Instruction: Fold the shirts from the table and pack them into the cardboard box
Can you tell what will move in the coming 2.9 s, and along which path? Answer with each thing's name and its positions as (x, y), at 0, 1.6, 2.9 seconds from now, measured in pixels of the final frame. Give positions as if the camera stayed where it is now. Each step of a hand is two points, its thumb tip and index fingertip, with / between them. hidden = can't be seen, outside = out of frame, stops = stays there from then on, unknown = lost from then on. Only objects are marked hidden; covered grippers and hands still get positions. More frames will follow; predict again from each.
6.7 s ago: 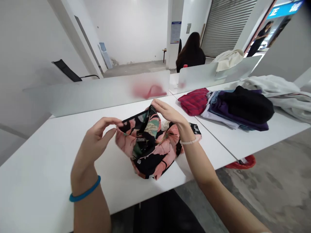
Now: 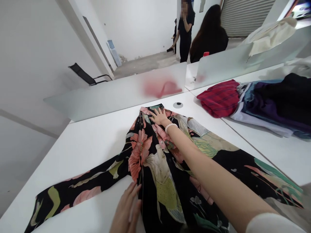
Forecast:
black floral shirt: (165, 175) (160, 165) (162, 180)
left hand: (135, 207)/(140, 190) (146, 210)/(146, 192) outside
right hand: (149, 118)/(149, 112) (220, 131)/(218, 129) (228, 181)/(234, 175)

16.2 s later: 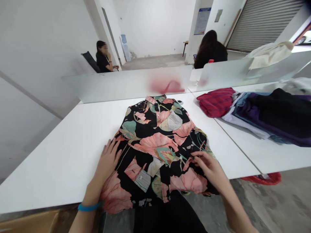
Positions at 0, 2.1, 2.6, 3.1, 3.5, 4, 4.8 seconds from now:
black floral shirt: (158, 152) (152, 131) (156, 131) (159, 131) (156, 131) (162, 135) (178, 152)
left hand: (122, 150)/(121, 141) (105, 111)/(110, 109) (146, 141)/(146, 132) (123, 143)/(120, 134) (125, 160)/(125, 149) (154, 163)/(151, 151) (239, 187)/(231, 168)

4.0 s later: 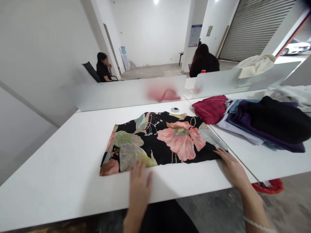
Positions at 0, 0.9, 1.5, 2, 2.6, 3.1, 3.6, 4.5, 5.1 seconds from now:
black floral shirt: (159, 142) (174, 159) (177, 162) (179, 162) (181, 163) (178, 163) (150, 157) (149, 161) (151, 164)
left hand: (150, 171)/(147, 159) (236, 195)/(228, 176) (245, 202)/(235, 181) (246, 206)/(236, 183) (203, 174)/(200, 159) (176, 167)/(172, 155) (98, 176)/(101, 168) (134, 149)/(133, 144) (140, 141)/(137, 142)

